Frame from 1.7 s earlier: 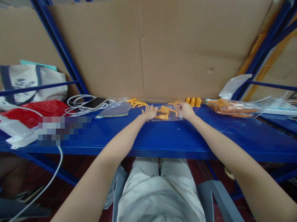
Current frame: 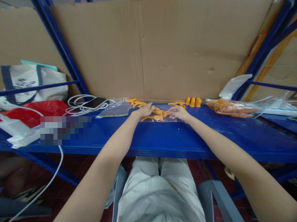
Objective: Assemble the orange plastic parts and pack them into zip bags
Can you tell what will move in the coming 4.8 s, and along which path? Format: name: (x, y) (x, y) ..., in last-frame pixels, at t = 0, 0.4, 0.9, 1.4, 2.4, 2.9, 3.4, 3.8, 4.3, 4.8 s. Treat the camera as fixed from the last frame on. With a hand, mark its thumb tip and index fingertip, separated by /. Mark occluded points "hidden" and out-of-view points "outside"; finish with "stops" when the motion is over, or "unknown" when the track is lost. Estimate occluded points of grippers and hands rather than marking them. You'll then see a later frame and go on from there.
left hand: (153, 107)/(152, 103) (154, 108)/(155, 109) (161, 109)/(157, 105) (161, 110)/(157, 104) (160, 109)/(157, 106) (158, 108)/(158, 110) (158, 107)/(160, 109) (159, 108)/(160, 110) (159, 108)/(159, 110) (158, 108)/(157, 109)
right hand: (167, 113)/(168, 111) (165, 116)/(165, 117) (163, 118)/(168, 121) (161, 116)/(171, 121) (165, 116)/(163, 118) (164, 116)/(163, 117) (164, 118)/(160, 119) (164, 117)/(160, 117) (183, 105)/(177, 103) (177, 109)/(181, 106)

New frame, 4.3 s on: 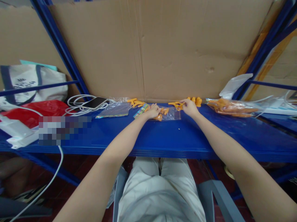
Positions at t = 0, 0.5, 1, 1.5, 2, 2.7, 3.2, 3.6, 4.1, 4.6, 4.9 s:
orange plastic toy horn: (175, 104) (178, 108) (187, 103) (187, 106) (185, 108) (183, 111) (174, 112) (169, 111) (163, 110) (160, 110) (159, 110)
left hand: (160, 108)/(159, 110) (158, 108)/(157, 109) (158, 108)/(158, 110) (158, 108)/(158, 111) (158, 108)/(158, 111) (158, 108)/(158, 111) (158, 108)/(158, 111) (154, 105)/(155, 107) (153, 104)/(152, 106) stops
right hand: (183, 105)/(177, 103) (177, 109)/(181, 106) (188, 99)/(191, 95) (185, 101)/(187, 95) unknown

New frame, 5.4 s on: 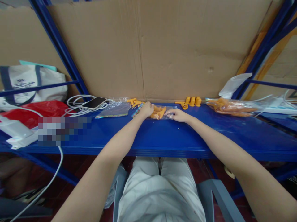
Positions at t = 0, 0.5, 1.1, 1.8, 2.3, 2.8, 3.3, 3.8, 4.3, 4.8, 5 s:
orange plastic toy horn: (182, 104) (182, 104) (182, 104) (184, 111) (184, 112) (184, 109) (175, 111) (173, 112) (172, 112) (177, 110) (179, 110)
left hand: (152, 104)/(151, 106) (155, 106)/(157, 105) (155, 107)/(156, 106) (155, 107)/(156, 106) (155, 108)/(157, 107) (153, 105)/(155, 106) (145, 105)/(146, 104) (147, 106)/(147, 105) (162, 108)/(167, 107) (165, 115)/(170, 119) (167, 116)/(169, 120)
right hand: (166, 116)/(162, 116) (167, 117)/(162, 117) (181, 111)/(180, 105) (183, 110)/(182, 110) (186, 113)/(182, 108) (186, 111)/(187, 110) (178, 110)/(178, 110) (176, 113)/(175, 112) (174, 114)/(174, 114) (181, 110)/(180, 110) (184, 110)/(183, 111)

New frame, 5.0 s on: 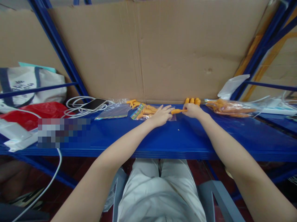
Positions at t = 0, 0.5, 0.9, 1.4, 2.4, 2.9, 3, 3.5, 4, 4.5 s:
clear zip bag with colorful header: (151, 112) (151, 112) (150, 113) (149, 112) (148, 112) (155, 114) (153, 113) (154, 113) (162, 114) (164, 114)
orange plastic toy horn: (179, 111) (174, 114) (172, 114) (171, 114) (175, 111) (171, 111) (170, 110) (169, 113) (173, 113) hidden
left hand: (167, 117)/(169, 121) (168, 118)/(169, 121) (166, 112)/(168, 113) (166, 110)/(168, 113) (167, 112)/(167, 114) (151, 97)/(154, 92) (143, 96)/(142, 90) (145, 107)/(141, 107) (152, 107)/(154, 108) (160, 109)/(154, 106)
right hand: (183, 111)/(182, 112) (176, 115)/(177, 115) (175, 116)/(175, 116) (173, 116)/(173, 116) (179, 113)/(179, 113) (170, 112)/(171, 113) (170, 112)/(171, 113) (167, 115)/(167, 115) (170, 113)/(171, 114) (173, 109)/(171, 109)

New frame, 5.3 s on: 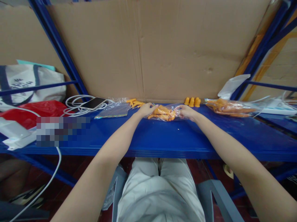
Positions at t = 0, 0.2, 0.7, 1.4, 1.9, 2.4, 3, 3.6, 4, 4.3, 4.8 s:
clear zip bag with colorful header: (162, 113) (162, 113) (161, 112) (161, 113) (164, 113) (165, 117) (162, 119) stops
left hand: (158, 105)/(153, 108) (157, 105)/(153, 108) (155, 105)/(151, 109) (156, 103)/(155, 99) (158, 108)/(158, 110) (159, 102)/(158, 108) (153, 105)/(154, 109) (156, 108)/(153, 104) (156, 107)/(152, 104) (156, 111)/(155, 109) (154, 111)/(154, 109)
right hand: (171, 111)/(174, 110) (171, 111)/(173, 110) (170, 113)/(171, 109) (172, 116)/(170, 110) (168, 104)/(173, 111) (178, 105)/(177, 107) (172, 110)/(178, 117) (175, 107)/(177, 108) (175, 108)/(176, 108) (174, 109)/(174, 109) (174, 111)/(176, 109)

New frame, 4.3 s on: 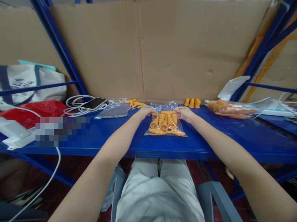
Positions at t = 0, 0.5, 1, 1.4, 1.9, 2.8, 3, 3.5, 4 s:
left hand: (156, 112)/(155, 109) (154, 112)/(154, 109) (156, 111)/(155, 109) (151, 113)/(155, 111) (150, 114)/(155, 115) (157, 112)/(157, 110) (158, 113)/(161, 113) (163, 113)/(169, 113) unknown
right hand: (174, 110)/(174, 110) (174, 111)/(176, 110) (175, 113)/(175, 111) (178, 112)/(176, 112) (180, 113)/(177, 115) (173, 110)/(169, 108) (175, 112)/(166, 111) (175, 113)/(166, 114) (172, 112)/(165, 113)

